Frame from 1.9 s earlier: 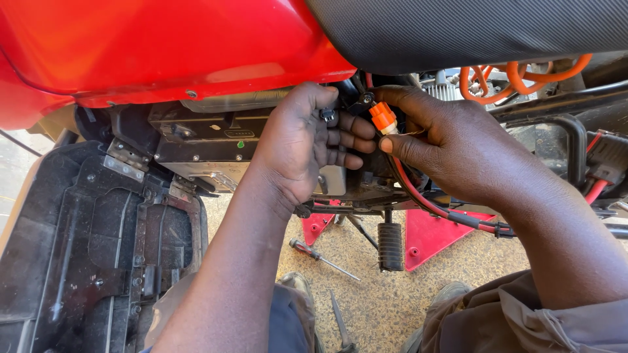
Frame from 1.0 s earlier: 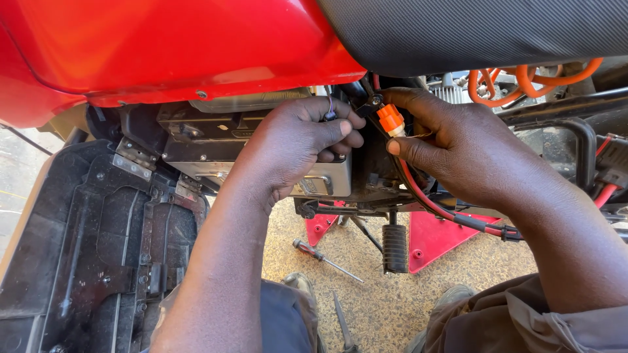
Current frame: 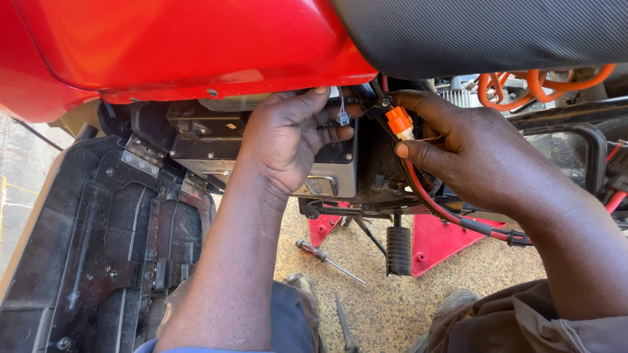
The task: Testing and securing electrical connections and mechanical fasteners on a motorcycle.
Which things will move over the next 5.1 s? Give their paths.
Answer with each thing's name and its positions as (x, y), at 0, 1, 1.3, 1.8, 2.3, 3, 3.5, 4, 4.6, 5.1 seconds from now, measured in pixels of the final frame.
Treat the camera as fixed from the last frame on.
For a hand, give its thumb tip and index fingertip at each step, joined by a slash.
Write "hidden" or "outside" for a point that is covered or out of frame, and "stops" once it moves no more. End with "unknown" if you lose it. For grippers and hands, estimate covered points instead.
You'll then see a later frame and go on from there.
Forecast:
wire bundle with small white and grey connectors: (341, 108) (359, 103) (359, 103) (340, 103) stops
left hand: (326, 91)/(331, 76) (347, 92)/(344, 80) (344, 91)/(341, 80) (322, 103)/(338, 96) (329, 102)/(338, 89) (330, 99)/(339, 87) (334, 101)/(337, 91) (332, 102)/(341, 91) (323, 103)/(337, 92) (322, 99)/(335, 89)
right hand: (402, 148)/(394, 99) (403, 150)/(395, 100) (402, 150)/(396, 100) (403, 150)/(395, 101) (403, 151)/(395, 101) (402, 151)/(394, 97) (401, 150)/(395, 95) (401, 152)/(396, 99) (403, 153)/(397, 111) (403, 153)/(397, 114)

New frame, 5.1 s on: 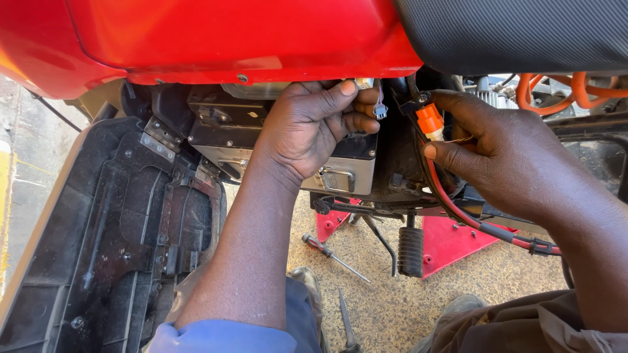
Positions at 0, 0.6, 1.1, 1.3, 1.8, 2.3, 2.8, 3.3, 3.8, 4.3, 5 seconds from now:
left hand: (352, 88)/(366, 79) (354, 88)/(372, 81) (350, 88)/(367, 78) (352, 87)/(366, 78) (342, 97)/(371, 87) (351, 97)/(371, 85) (336, 76)/(370, 77) (353, 81)/(363, 69) (358, 80)/(354, 64) (356, 82)/(358, 69) (356, 82)/(359, 74)
right hand: (431, 150)/(426, 109) (430, 150)/(428, 106) (430, 150)/(427, 116) stops

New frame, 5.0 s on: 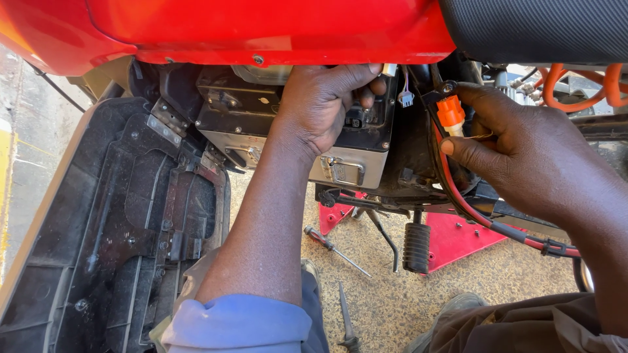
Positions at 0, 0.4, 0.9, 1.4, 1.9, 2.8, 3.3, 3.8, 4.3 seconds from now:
wire bundle with small white and grey connectors: (397, 80) (393, 79) (394, 79) (400, 80) (402, 79) stops
left hand: (376, 67)/(378, 59) (367, 63)/(377, 53) (371, 66)/(377, 54) (377, 66)/(379, 56) (380, 65)/(383, 56) (388, 65)/(382, 44) (393, 67)/(386, 77) (381, 57)/(391, 79) (376, 50)/(382, 73)
right hand: (449, 145)/(449, 107) (450, 143)/(451, 114) (450, 145)/(452, 111) (449, 142)/(451, 110) (450, 140)/(454, 106) (397, 77)/(392, 92) (388, 78)/(389, 85) (395, 74)/(389, 68) (393, 79)/(380, 84)

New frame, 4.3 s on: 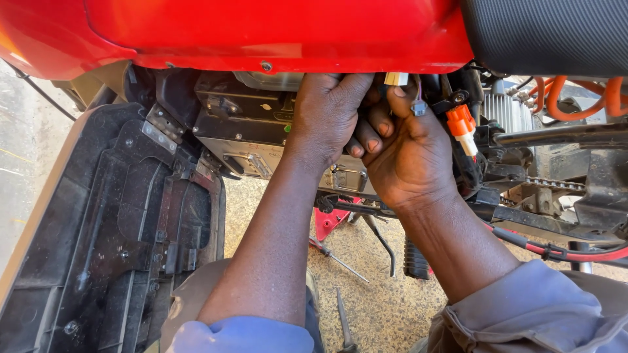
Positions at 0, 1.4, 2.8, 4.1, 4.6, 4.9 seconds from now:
left hand: (376, 61)/(382, 83) (379, 70)/(373, 59) (383, 71)/(375, 57) (383, 71)/(378, 65) (385, 68)/(383, 61) (385, 66)/(382, 53)
right hand: (393, 89)/(379, 94) (387, 80)/(382, 94) (391, 84)/(393, 96) (401, 89)/(389, 94) (404, 91)/(382, 90) (418, 81)/(377, 88)

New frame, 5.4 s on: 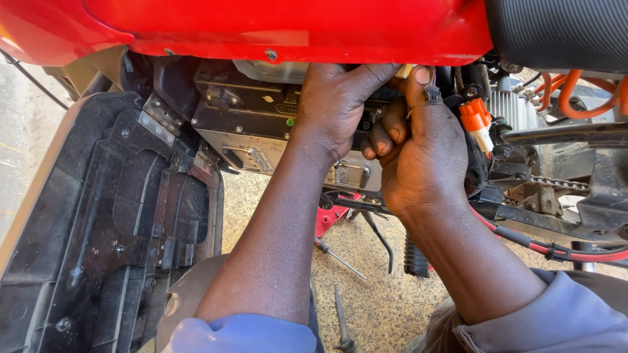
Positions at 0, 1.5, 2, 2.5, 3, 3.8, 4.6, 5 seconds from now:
wire bundle with small white and grey connectors: (418, 80) (417, 80) (414, 81) (415, 81) (423, 76) (412, 80) (410, 81) (404, 91)
left hand: (401, 60)/(398, 48) (406, 92)/(401, 44) (408, 85)/(398, 32) (416, 84)/(404, 46) (413, 71)/(414, 34) (391, 77)/(402, 52) (402, 68)/(403, 41) (398, 66)/(409, 64)

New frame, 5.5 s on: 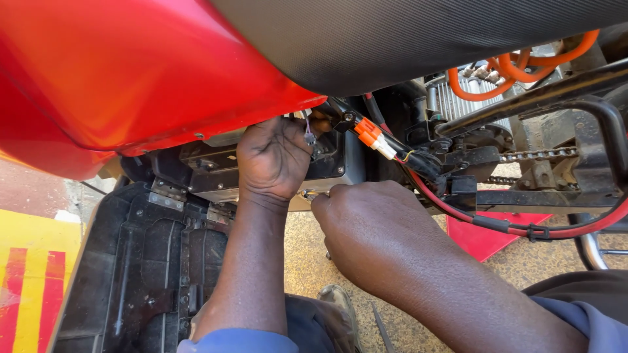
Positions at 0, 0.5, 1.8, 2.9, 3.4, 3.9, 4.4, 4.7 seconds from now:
wire bundle with small white and grey connectors: (305, 125) (312, 128) (294, 129) (322, 144) stops
metal T-handle socket wrench: hidden outside outside (474, 231) (595, 345) (521, 279) (498, 264) (536, 288)
left hand: (281, 107)/(296, 90) (302, 108)/(312, 93) (335, 136)/(317, 153) outside/(452, 351) outside outside outside outside
right hand: (342, 228)/(341, 227) (375, 273)/(374, 278) outside (454, 208)/(435, 219) outside/(477, 287) (542, 295)/(480, 259) (466, 273)/(444, 269) (526, 249)/(466, 250)

